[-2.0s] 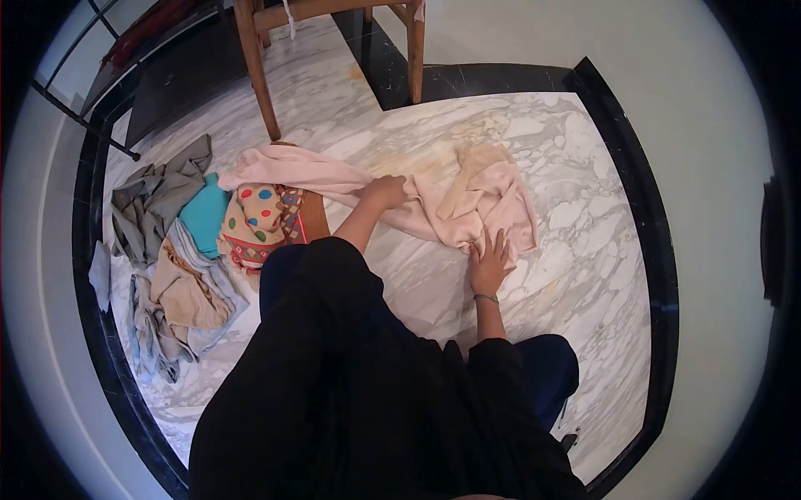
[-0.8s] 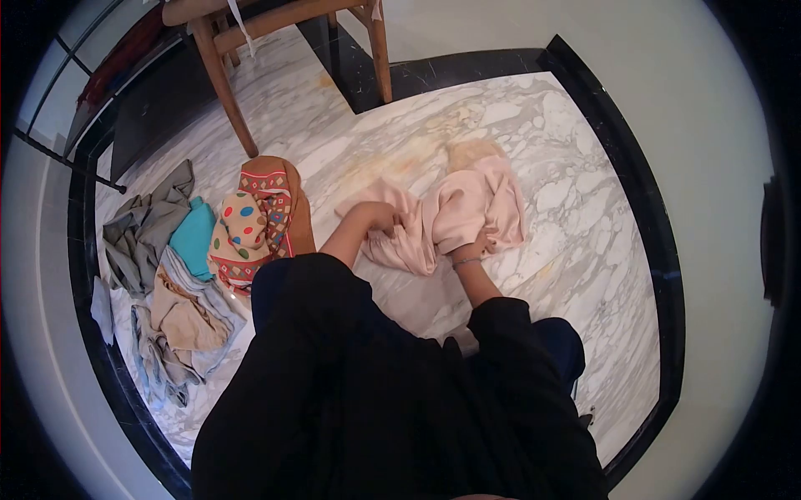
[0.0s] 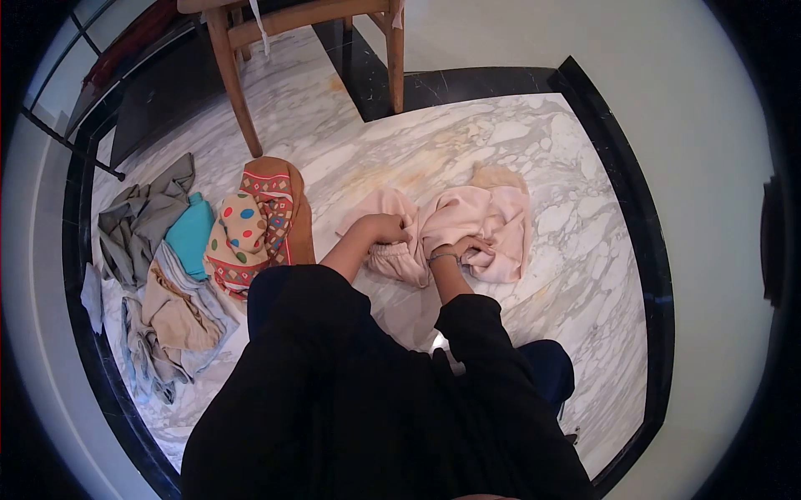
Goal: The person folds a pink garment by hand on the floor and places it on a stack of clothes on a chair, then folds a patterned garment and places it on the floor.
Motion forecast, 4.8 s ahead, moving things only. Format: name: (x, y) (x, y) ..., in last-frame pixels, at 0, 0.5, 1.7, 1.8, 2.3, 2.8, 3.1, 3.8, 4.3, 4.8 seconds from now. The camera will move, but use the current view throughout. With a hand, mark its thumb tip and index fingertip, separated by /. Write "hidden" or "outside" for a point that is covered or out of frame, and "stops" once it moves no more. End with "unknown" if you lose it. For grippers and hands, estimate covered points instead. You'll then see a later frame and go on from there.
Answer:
pink pants: (453, 225) (454, 225) (454, 225) (454, 225) (463, 216) (460, 214) (458, 214) (472, 236) (484, 244) (480, 242)
left hand: (409, 242)/(401, 230) (382, 208)/(354, 178) (392, 217)/(393, 191) (394, 218)/(399, 200) (408, 192)/(406, 160) (401, 215)/(397, 186) (386, 208)/(384, 200) (406, 173)/(401, 164) (422, 220)/(430, 206) (392, 221)/(396, 217)
right hand: (456, 253)/(475, 232) (469, 259)/(483, 242) (469, 248)/(487, 237) (468, 247)/(488, 238) (473, 249)/(490, 238) (475, 249)/(491, 237) (472, 249)/(491, 237) (516, 285)/(528, 284) (489, 270)/(507, 252) (412, 238)/(413, 226)

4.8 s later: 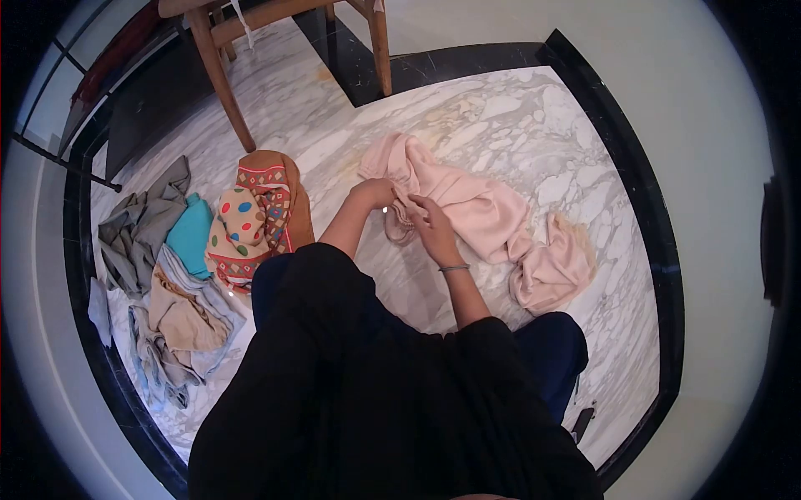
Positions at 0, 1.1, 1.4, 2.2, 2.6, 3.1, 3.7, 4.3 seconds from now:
pink pants: (481, 215) (493, 225) (492, 225) (526, 243) (563, 270) (586, 301) (608, 380) outside
left hand: (390, 201)/(394, 198) (418, 215)/(423, 207) (431, 210)/(440, 202) (458, 255)/(486, 215) (500, 273)/(517, 216) (503, 308)/(513, 267) (511, 404)/(511, 379) unknown
right hand: (411, 215)/(411, 203) (454, 222)/(455, 224) (442, 222)/(443, 210) (472, 242)/(491, 233) (514, 256)/(530, 243) (535, 320)/(544, 307) (554, 424)/(561, 415) outside

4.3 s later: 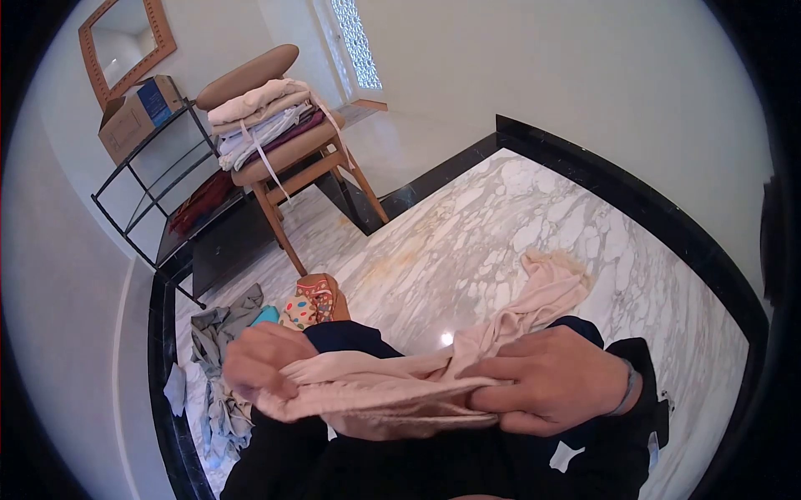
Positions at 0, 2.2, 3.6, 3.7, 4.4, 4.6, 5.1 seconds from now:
pink pants: (438, 369) hidden (452, 267) (453, 263) (460, 250) (460, 244) (457, 287)

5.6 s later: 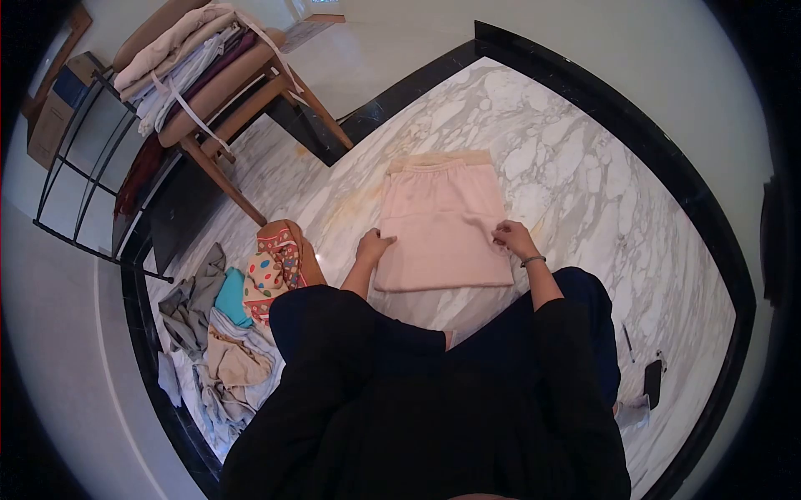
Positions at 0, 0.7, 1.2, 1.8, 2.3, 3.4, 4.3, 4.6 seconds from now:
pink pants: (442, 225) (443, 236) (441, 209) (440, 205) (455, 228) (428, 223) (435, 230) (445, 238)
left hand: (393, 237)/(382, 235) (403, 279)/(399, 272) (397, 211)/(379, 193) (399, 236)/(381, 211) (410, 238)/(395, 226) (405, 221)/(413, 240) (419, 224)/(439, 228) (428, 224)/(444, 232)
right hand: (492, 232)/(495, 232) (497, 272)/(504, 273) (489, 214)/(505, 186) (492, 225)/(498, 222) (504, 253)/(515, 256) (423, 255)/(419, 236) (464, 212)/(442, 221) (465, 216)/(450, 218)

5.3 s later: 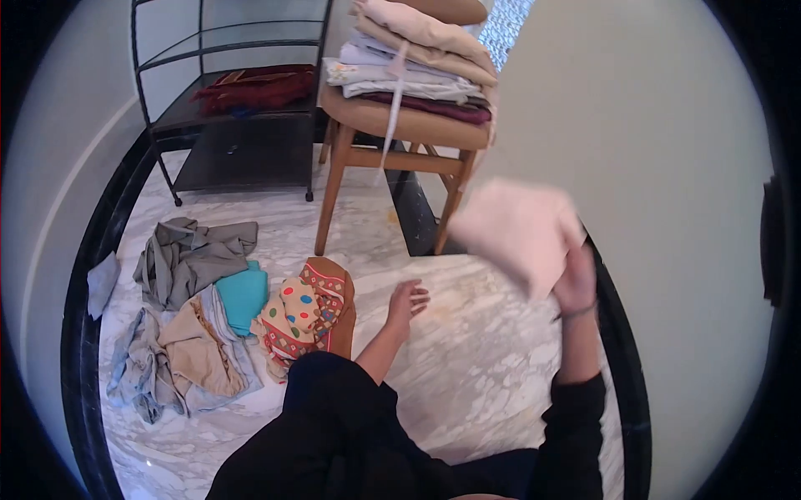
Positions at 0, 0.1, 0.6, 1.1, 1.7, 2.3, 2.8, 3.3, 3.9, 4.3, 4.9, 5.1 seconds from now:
pink pants: (516, 231) (524, 109) (424, 12) hidden hidden hidden hidden hidden hidden hidden hidden hidden
beige polka-dot garment with red and brown border: (307, 315) (307, 315) (307, 315) (307, 315) (305, 317) (302, 325) (337, 292) (465, 316) (533, 389) (519, 393) (506, 387) (504, 389)
left hand: (414, 282)/(421, 282) (419, 285)/(425, 286) (413, 276)/(422, 277) (412, 273)/(422, 272) (420, 297)/(426, 294) (423, 306)/(429, 304) (444, 328)/(449, 329) (462, 323)/(463, 324) (461, 332)/(456, 310) (455, 370)/(455, 352) (498, 369)/(500, 375) (493, 357)/(495, 365)
right hand: (567, 224)/(544, 210) (577, 104)/(551, 91) outside (426, 42)/(406, 39) (324, 322)/(325, 280) (325, 299)/(329, 296) (400, 255)/(391, 253) (531, 320)/(504, 304) (620, 412)/(623, 393) (610, 406)/(621, 388) (506, 405)/(524, 379) (487, 400)/(490, 386)

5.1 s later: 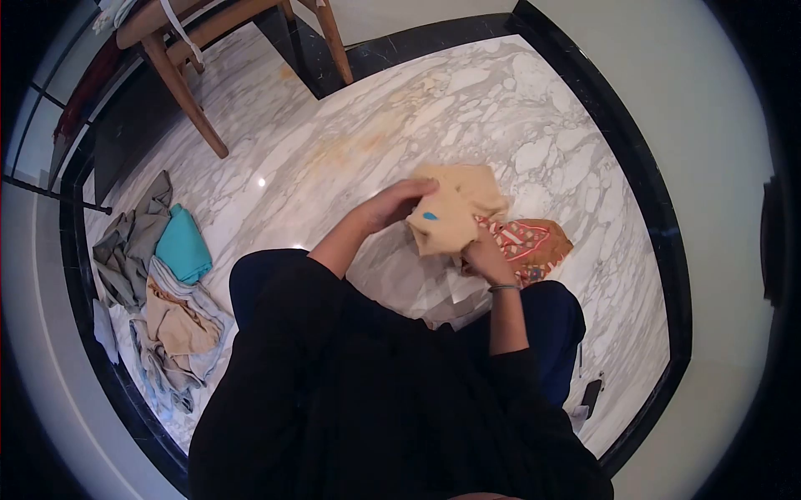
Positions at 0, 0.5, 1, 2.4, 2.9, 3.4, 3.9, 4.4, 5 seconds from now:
beige polka-dot garment with red and brown border: (476, 219) (443, 248) (442, 240) (454, 244) (452, 233) (437, 227) (432, 229) (428, 223) (456, 207)
left hand: (432, 180)/(446, 190) (410, 175)/(417, 182) (407, 220)/(399, 212) (442, 201)/(444, 205) (433, 184)/(435, 182) (419, 167)/(422, 167) (432, 180)/(417, 194) (412, 156)/(403, 165) (369, 126)/(384, 134)
right hand: (458, 239)/(459, 218) (506, 208)/(518, 197) (406, 270)/(420, 224) (505, 227)/(476, 212) (483, 231)/(478, 214) (480, 232)/(486, 199) (509, 208)/(489, 190) (511, 194)/(495, 180) (563, 200)/(556, 182)

